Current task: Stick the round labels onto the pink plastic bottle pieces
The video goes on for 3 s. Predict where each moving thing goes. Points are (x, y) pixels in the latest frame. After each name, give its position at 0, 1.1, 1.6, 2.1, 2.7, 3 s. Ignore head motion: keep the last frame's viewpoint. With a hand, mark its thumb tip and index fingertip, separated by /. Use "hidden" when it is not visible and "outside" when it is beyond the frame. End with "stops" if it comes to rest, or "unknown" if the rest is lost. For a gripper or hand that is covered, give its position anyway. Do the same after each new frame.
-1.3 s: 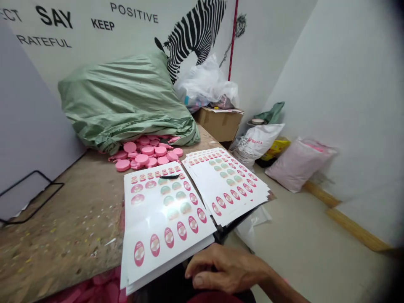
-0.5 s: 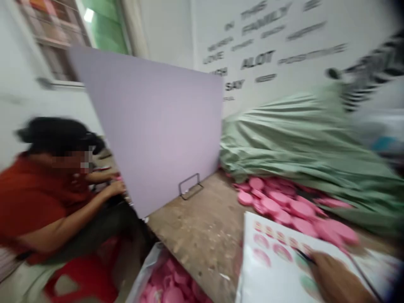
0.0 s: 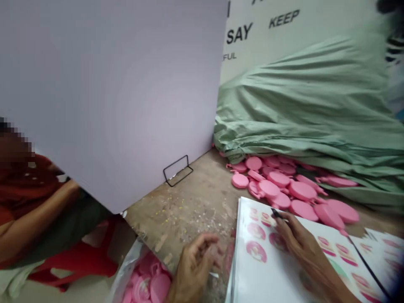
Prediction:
black tweezers: hidden hidden hidden (205, 219) (345, 254) (345, 270)
pink plastic bottle piece: hidden hidden (170, 219) (171, 266) (197, 293) (214, 297)
left hand: (217, 241)/(220, 239) (249, 174)/(247, 171) (158, 221)/(176, 207) (152, 271)/(177, 252) (208, 295)/(206, 271) (221, 287)/(219, 272)

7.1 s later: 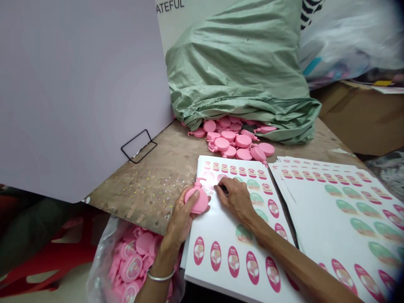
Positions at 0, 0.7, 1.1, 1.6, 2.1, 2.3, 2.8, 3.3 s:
black tweezers: (222, 188) (219, 172) (228, 193) (229, 199) stops
pink plastic bottle piece: (196, 200) (196, 201) (195, 202) (203, 207) stops
round pink label: hidden (209, 179) (204, 197) (204, 206) stops
left hand: (199, 191)/(198, 185) (199, 192)/(197, 186) (183, 187)/(198, 186) (189, 192)/(206, 190) (189, 191)/(207, 190) (189, 190)/(206, 188) (190, 190)/(204, 187) (186, 189)/(205, 186)
right hand: (217, 186)/(219, 189) (214, 173)/(223, 182) (214, 192)/(209, 189) (212, 200)/(209, 196) stops

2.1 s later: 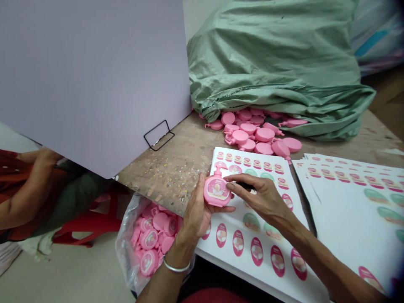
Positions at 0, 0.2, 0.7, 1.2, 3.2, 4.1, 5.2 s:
black tweezers: (244, 185) (244, 185) (244, 186) (246, 187) hidden (273, 201) (249, 168)
pink plastic bottle piece: (281, 148) (281, 148) (281, 148) (281, 148) (281, 148) (216, 201) (222, 174)
left hand: (204, 175)/(221, 177) (204, 174)/(220, 175) (205, 174)/(218, 174) (201, 172)/(219, 173) (188, 195)/(189, 201) (230, 191)/(227, 189) (232, 163)/(230, 162)
right hand: (226, 184)/(224, 182) (226, 185)/(224, 181) (226, 185)/(223, 182) (226, 185)/(223, 182) (284, 150)/(286, 143) (269, 196)/(268, 200) (245, 167)/(248, 169)

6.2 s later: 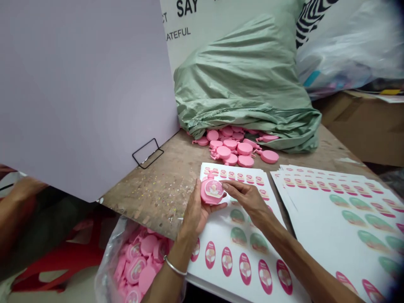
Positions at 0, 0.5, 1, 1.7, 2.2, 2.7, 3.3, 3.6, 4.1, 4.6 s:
black tweezers: (231, 186) (225, 188) (224, 188) (227, 187) (225, 188) (214, 181) (223, 167) (227, 161) (223, 176) (218, 181)
pink plastic bottle piece: (211, 191) (209, 192) (208, 191) (207, 192) (206, 192) (198, 196) (165, 195) stops
pink plastic bottle piece: (223, 152) (223, 152) (223, 152) (223, 152) (223, 152) (223, 152) (218, 160) (214, 165) (197, 187) (200, 188)
round pink label: (214, 189) (209, 191) (208, 191) (208, 191) (207, 191) (199, 195) (166, 195) (164, 191) stops
left hand: (201, 178)/(215, 179) (195, 180)/(211, 182) (194, 179)/(210, 181) (210, 184)/(211, 180) (207, 183)/(209, 179) (191, 190)/(195, 185) (161, 184)/(157, 181) (212, 188)/(200, 167) (199, 178)/(198, 177) (201, 181)/(201, 178)
right hand: (222, 184)/(218, 183) (215, 187)/(214, 184) (214, 186)/(213, 183) (214, 186)/(213, 184) (216, 186)/(220, 177) (204, 186)/(216, 171) (220, 153)/(223, 149) (217, 162)/(221, 163) (220, 174)/(220, 176) (216, 179)/(218, 182)

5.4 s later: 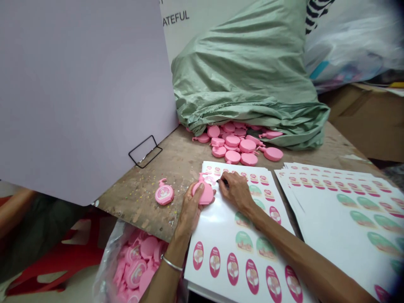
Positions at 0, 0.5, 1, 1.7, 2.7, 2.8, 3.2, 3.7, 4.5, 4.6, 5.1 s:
black tweezers: (223, 181) (223, 184) (227, 186) (234, 190) (233, 201) (232, 201) (232, 201) (233, 200) (253, 163) (243, 159) (245, 167)
pink plastic bottle piece: (203, 193) (215, 207) (208, 213) (208, 205) (210, 206) (211, 206) (210, 205) (210, 206) (177, 194) (181, 194) (185, 193)
pink plastic bottle piece: (233, 157) (233, 157) (233, 157) (233, 157) (233, 157) (233, 157) (233, 157) (233, 157) (233, 157) (233, 157) (226, 166)
round pink label: (211, 179) (208, 181) (205, 183) (214, 197) (210, 207) (210, 207) (210, 206) (211, 206) (178, 194) (182, 193) (186, 192)
left hand: (202, 187)/(203, 183) (223, 195)/(224, 191) (214, 204)/(217, 197) (197, 189)/(212, 191) (200, 189)/(215, 189) (200, 189)/(215, 189) (199, 189)/(214, 188) (214, 197)/(216, 189) (177, 186)/(177, 188) (181, 184)/(181, 185) (185, 186)/(188, 182)
right hand: (221, 183)/(221, 185) (219, 183)/(221, 185) (210, 179)/(221, 180) (224, 193)/(219, 187) (218, 204)/(214, 194) (218, 204)/(214, 194) (218, 203)/(214, 194) (218, 202)/(215, 194) (241, 166)/(243, 163) (240, 160)/(240, 154) unknown

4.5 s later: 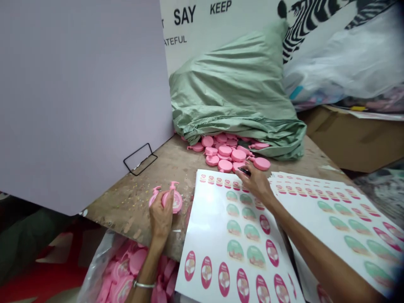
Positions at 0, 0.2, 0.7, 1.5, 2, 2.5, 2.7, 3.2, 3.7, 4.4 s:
black tweezers: (244, 171) (235, 166) (237, 174) (242, 194) (284, 249) (292, 258) (302, 257) hidden hidden (240, 242)
pink plastic bottle piece: (172, 200) (176, 200) (180, 199) stops
pink plastic bottle piece: (225, 166) (225, 166) (219, 174) (203, 196) (191, 253) (199, 259) (197, 260) (201, 250) (192, 238) (206, 225)
white sticker sheet: (234, 229) (234, 229) (234, 229) (234, 229) (234, 229) (234, 229) (244, 236) (356, 244) (359, 255) (351, 253)
left hand: (173, 192)/(173, 194) (177, 190)/(176, 191) (181, 192)/(184, 188) (211, 199)/(202, 181) (200, 247)/(194, 233) (205, 254)/(199, 232) (203, 253)/(197, 234) (209, 239)/(201, 231) (200, 229)/(195, 220) (207, 216)/(206, 210)
right hand: (234, 173)/(236, 170) (232, 167)/(233, 162) unknown

